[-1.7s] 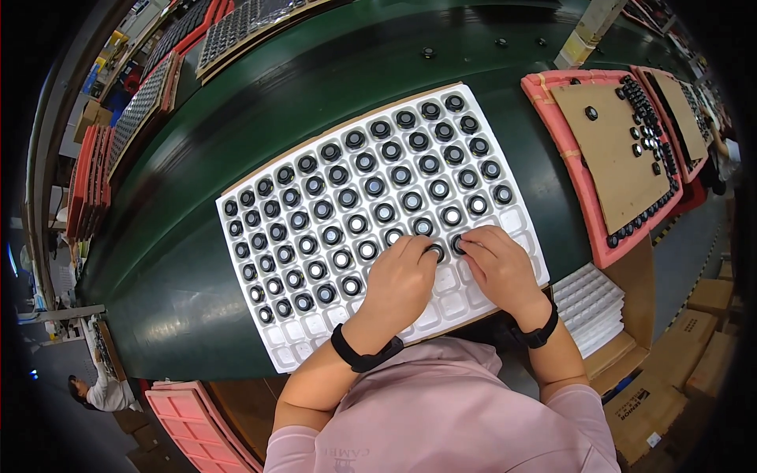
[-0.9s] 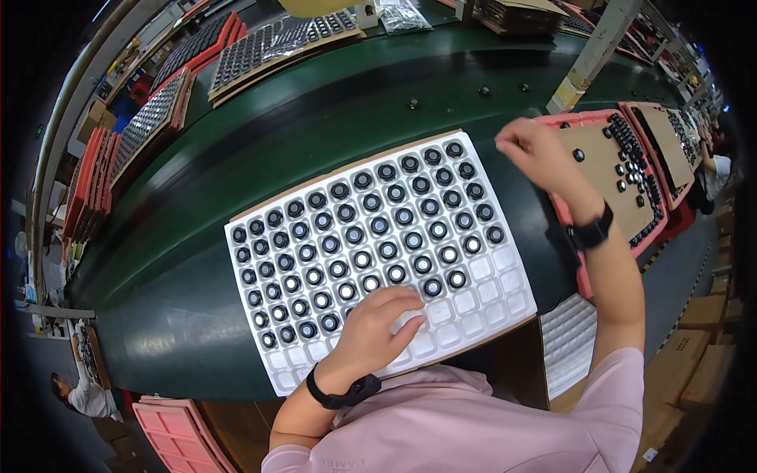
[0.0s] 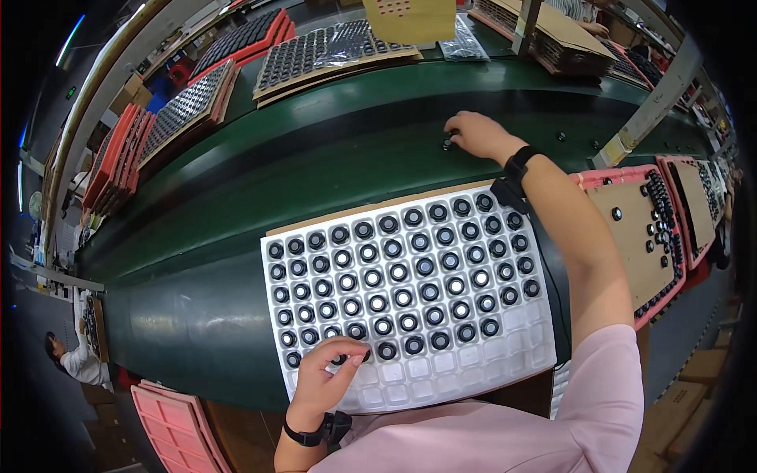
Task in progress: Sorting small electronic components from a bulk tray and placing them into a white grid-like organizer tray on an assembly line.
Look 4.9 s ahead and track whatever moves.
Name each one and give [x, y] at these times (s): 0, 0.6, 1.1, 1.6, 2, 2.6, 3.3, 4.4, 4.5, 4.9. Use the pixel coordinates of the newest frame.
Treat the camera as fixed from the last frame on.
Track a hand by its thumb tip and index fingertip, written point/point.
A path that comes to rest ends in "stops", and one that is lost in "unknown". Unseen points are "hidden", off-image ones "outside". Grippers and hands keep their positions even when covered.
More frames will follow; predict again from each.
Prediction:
round black component: hidden hidden [417, 379] [429, 389] [411, 401] [409, 399] stops
round black component: [448, 143] [349, 272] [389, 375] [386, 382] [391, 389] [397, 387] stops
left hand: [360, 358]/[364, 351] [369, 358]/[367, 350] [396, 380]/[396, 354] [401, 379]/[396, 354] [399, 391]/[397, 373] [398, 390]/[400, 378] [398, 394]/[398, 373] [401, 389]/[401, 374] stops
right hand: [456, 139]/[450, 131] [404, 250]/[394, 230] [430, 367]/[420, 349] [441, 379]/[441, 364] [420, 391]/[420, 379] [419, 391]/[419, 378] [423, 391]/[426, 374] stops

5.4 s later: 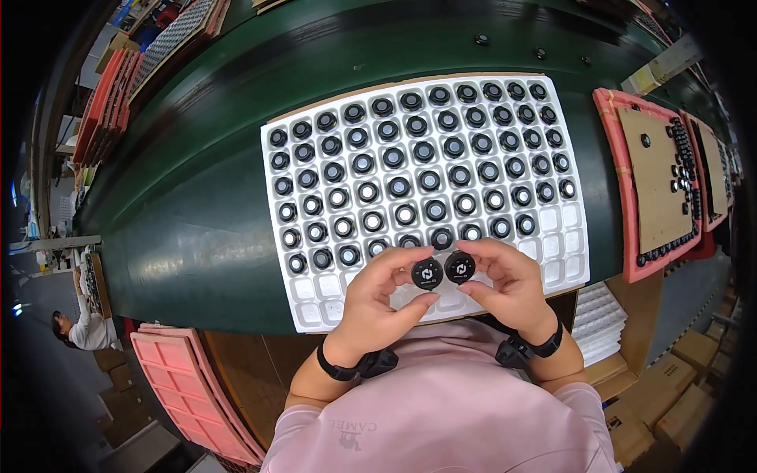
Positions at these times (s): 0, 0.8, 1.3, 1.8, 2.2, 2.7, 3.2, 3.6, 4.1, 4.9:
round black component: [459, 267] [460, 271] [461, 271] [498, 228] hidden hidden hidden hidden hidden hidden
round black component: [427, 273] [429, 273] [429, 274] [418, 264] [363, 259] [309, 275] [344, 275] [428, 271] [468, 287] [548, 219]
left hand: [432, 296]/[427, 250] [436, 297]/[433, 251] [430, 289]/[432, 250] [418, 274]/[419, 251] [369, 269]/[364, 247] [319, 282]/[306, 263] [348, 283]/[336, 265] [417, 281]/[421, 260] [463, 291]/[472, 270] [318, 98]/[316, 102]
right hand: [461, 293]/[456, 246] [460, 293]/[457, 245] [462, 287]/[460, 253] [502, 252]/[499, 206] unknown

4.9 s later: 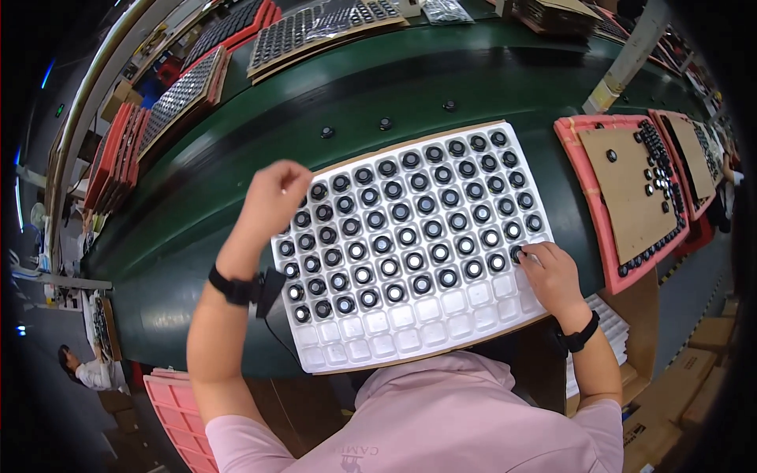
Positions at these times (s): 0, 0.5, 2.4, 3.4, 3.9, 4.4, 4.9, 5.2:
round black component: [326, 132] [316, 138] [312, 317] [396, 331] [413, 327] [408, 335] [404, 333] [401, 331]
round black component: [386, 123] [386, 123] [551, 184] stops
left hand: [307, 176]/[305, 179] [320, 145]/[316, 139] [327, 319]/[319, 307] [401, 332]/[405, 321] [400, 339]/[397, 318] [411, 348]/[408, 327] [409, 344]/[407, 322] [409, 341]/[407, 324]
right hand: [528, 265]/[525, 261] [513, 210]/[508, 195] [555, 195]/[553, 175] [418, 339]/[404, 314] [424, 347]/[415, 315] [421, 342]/[412, 323] [426, 339]/[419, 326] [420, 339]/[414, 329]

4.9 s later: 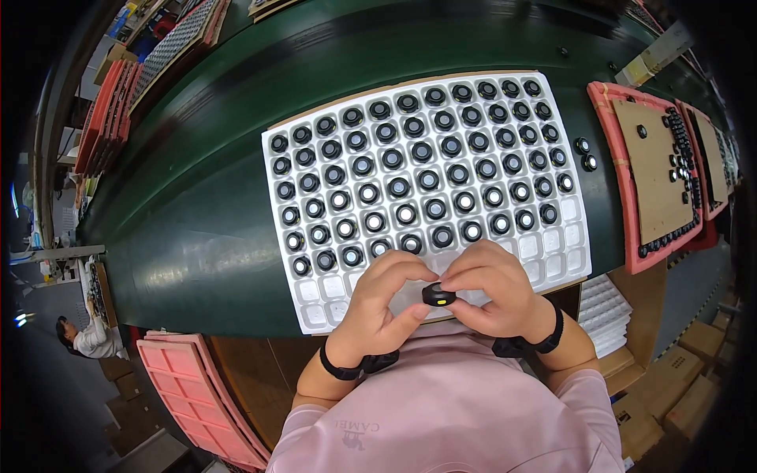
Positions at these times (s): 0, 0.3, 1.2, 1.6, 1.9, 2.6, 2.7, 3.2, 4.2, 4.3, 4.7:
round black component: [439, 294] [431, 292] [574, 207] stops
round black component: [563, 51] [563, 51] [563, 51] [563, 51] [563, 51] [524, 18] [537, 23] [517, 235] [453, 288] stops
left hand: [432, 306]/[429, 279] [430, 302]/[428, 281] [411, 315]/[411, 299] [418, 315]/[411, 299] [415, 312]/[414, 294] [416, 312]/[415, 293] [415, 310]/[416, 290] [413, 309]/[410, 289] [448, 304]/[448, 266] [446, 305]/[446, 267] [441, 302]/[443, 267]
right hand: [450, 301]/[447, 285] [442, 300]/[439, 288] [578, 222]/[577, 212] [588, 202]/[586, 193] [555, 62]/[553, 60] [501, 42]/[498, 34] [492, 54]/[490, 43] [486, 253]/[492, 229] [460, 282]/[455, 273] [465, 278]/[462, 267] [466, 286]/[463, 266]

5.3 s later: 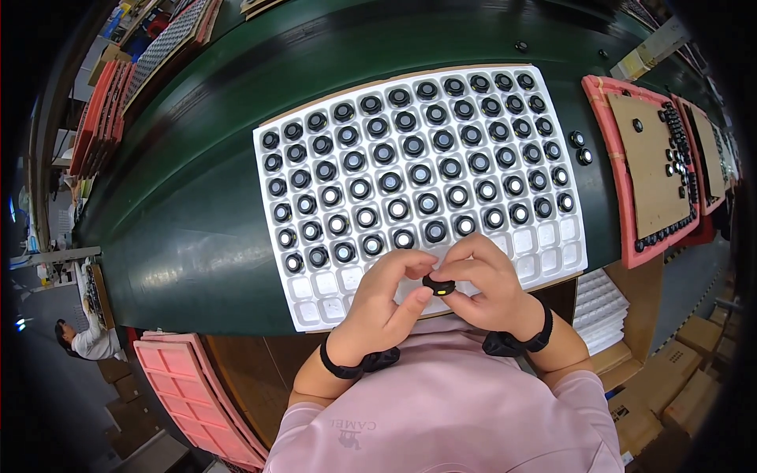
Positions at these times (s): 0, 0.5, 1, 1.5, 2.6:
round black component: [439, 285] [430, 285] [318, 289] [303, 289] [304, 289]
round black component: [520, 46] [520, 46] [520, 46] [520, 46] [451, 45]
left hand: [431, 292]/[430, 267] [433, 296]/[429, 273] [337, 302]/[320, 282] [313, 299]/[293, 279] [307, 300]/[305, 294]
right hand: [442, 285]/[438, 273] [442, 289]/[430, 279] [436, 293]/[425, 284] [441, 286]/[432, 279] [457, 44]/[458, 42]

